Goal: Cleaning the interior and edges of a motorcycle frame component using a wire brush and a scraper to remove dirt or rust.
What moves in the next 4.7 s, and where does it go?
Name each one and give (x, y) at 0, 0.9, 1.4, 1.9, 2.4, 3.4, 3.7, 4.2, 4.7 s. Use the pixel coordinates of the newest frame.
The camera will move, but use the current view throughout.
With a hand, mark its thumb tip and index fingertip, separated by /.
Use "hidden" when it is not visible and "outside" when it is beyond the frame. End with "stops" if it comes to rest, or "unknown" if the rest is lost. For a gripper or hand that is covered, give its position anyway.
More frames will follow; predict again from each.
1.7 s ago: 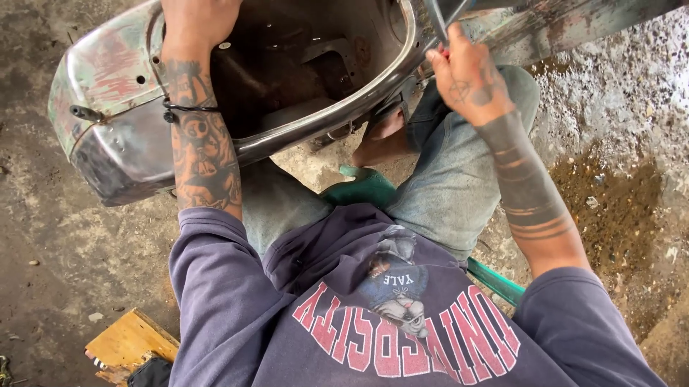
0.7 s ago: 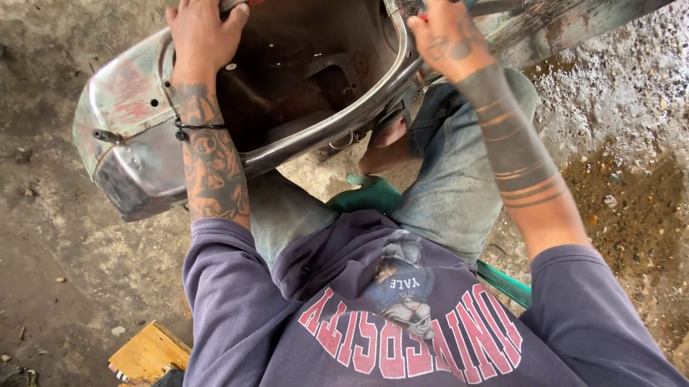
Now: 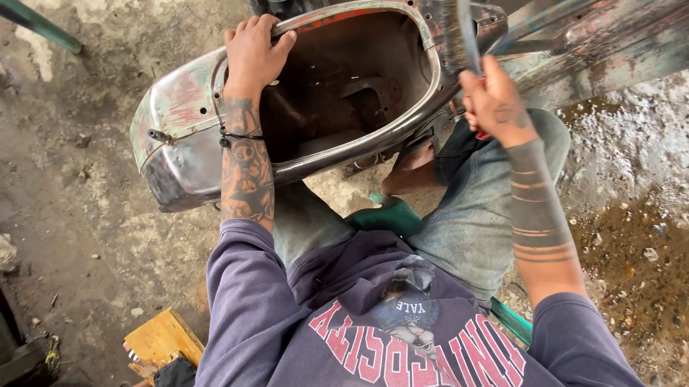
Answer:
wire brush with red handle: (468, 52) (481, 86) (491, 86) (480, 97) (470, 111) (459, 129) (463, 118) (475, 108) (491, 97)
right hand: (461, 70)/(467, 80) (478, 112)/(481, 119) (479, 117)/(480, 123) (474, 129)/(468, 128) (470, 134)/(471, 139) (471, 135)/(471, 142) (475, 134)/(474, 140) (477, 132)/(474, 136) (484, 124)/(497, 135)

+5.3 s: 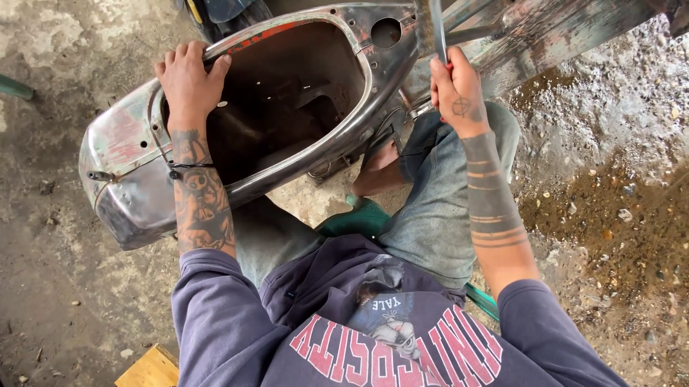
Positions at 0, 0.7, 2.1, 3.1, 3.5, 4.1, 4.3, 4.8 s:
wire brush with red handle: (438, 34) (409, 23) (435, 15) (435, 15) (421, 15) (431, 10) (414, 19) (404, 27)
right hand: (433, 59)/(432, 71) (415, 33)/(418, 45) (431, 37)/(434, 44) (424, 31)/(428, 38) (421, 32)/(429, 41) (423, 33)/(441, 16) (416, 37)/(423, 37) (413, 43)/(421, 51)

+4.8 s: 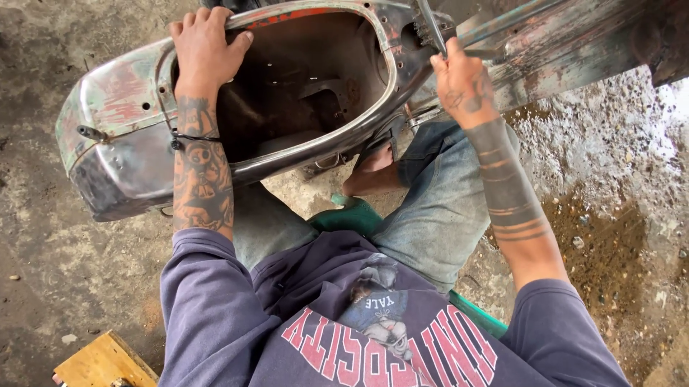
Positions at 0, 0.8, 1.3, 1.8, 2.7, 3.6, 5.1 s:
wire brush with red handle: (434, 30) (442, 30) (433, 27) (444, 21) (437, 48) (430, 74) (403, 32)
left hand: (247, 32)/(226, 16) (245, 31)/outside (246, 31)/(227, 13) (244, 31)/(225, 6) (245, 31)/(227, 15) stops
right hand: (440, 47)/(446, 57) (444, 42)/(456, 30) (442, 47)/(444, 54) (441, 46)/(455, 46) (435, 76)/(446, 68) (434, 103)/(445, 118) (401, 58)/(418, 65)

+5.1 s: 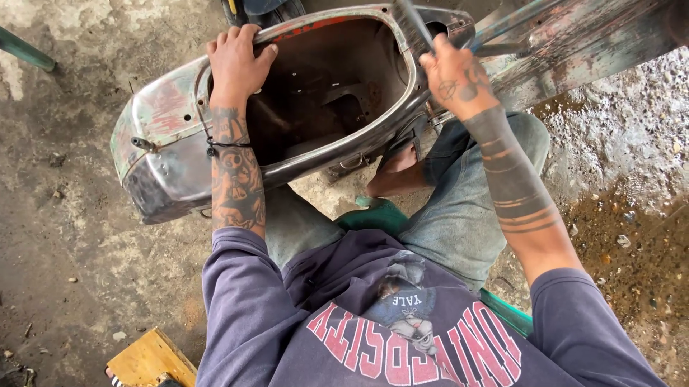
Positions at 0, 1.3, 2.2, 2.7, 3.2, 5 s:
wire brush with red handle: (423, 30) (416, 22) (435, 45) (451, 68) (427, 36) (442, 76)
right hand: (422, 56)/(439, 61) (419, 48)/(438, 51) (444, 71)/(464, 75) (457, 93)/(481, 102) (431, 56)/(449, 60) (457, 99)/(460, 99)

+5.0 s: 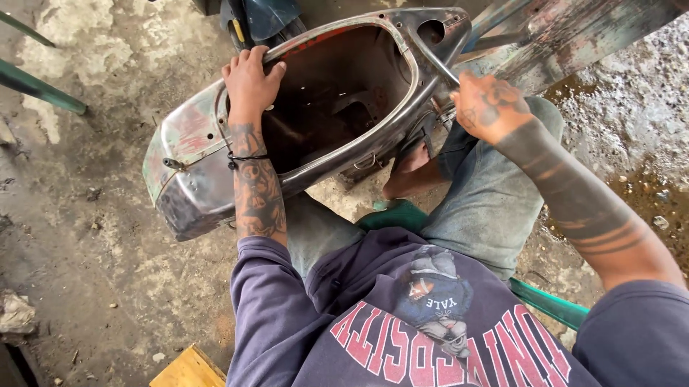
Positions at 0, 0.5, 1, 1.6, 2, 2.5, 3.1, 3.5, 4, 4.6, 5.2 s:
wire brush with red handle: (444, 71) (425, 44) (439, 48) (444, 59) (430, 36) (431, 40) (416, 47) (430, 39) (476, 30) (485, 31) (490, 24)
right hand: (461, 91)/(464, 91) (449, 67)/(442, 74) (444, 67)/(466, 76) (450, 80)/(473, 82) (424, 50)/(439, 52) (426, 53)/(432, 40) (423, 62)/(438, 60) (423, 54)/(434, 46) (462, 33)/(461, 40) (468, 58)/(465, 62) (481, 43)/(466, 44)

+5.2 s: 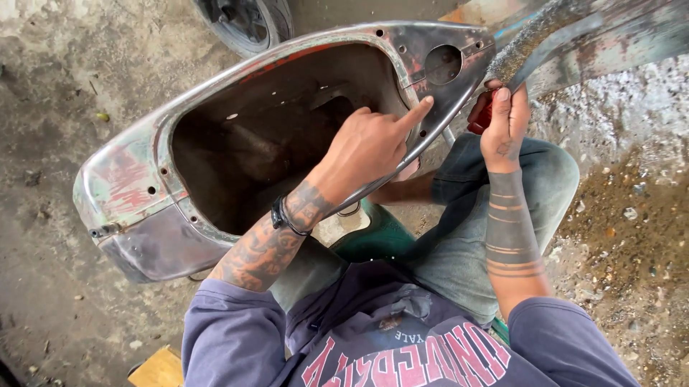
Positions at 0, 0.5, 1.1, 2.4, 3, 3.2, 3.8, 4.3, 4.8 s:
wire brush with red handle: (525, 62) (508, 76) (466, 98) (459, 77) (468, 81) (453, 94) (451, 100) (445, 102) (489, 76)
left hand: (395, 136)/(429, 98) (402, 140)/(403, 147) (266, 74)/(239, 71) (267, 74)/(241, 68) (268, 73)/(244, 65) stops
right hand: (510, 87)/(489, 79) (514, 95)/(511, 90) (449, 106)/(477, 87) (437, 93)/(473, 69) (450, 98)/(485, 72) (437, 111)/(474, 82) (437, 116)/(473, 88) (428, 119)/(468, 91) (459, 104)/(496, 82)

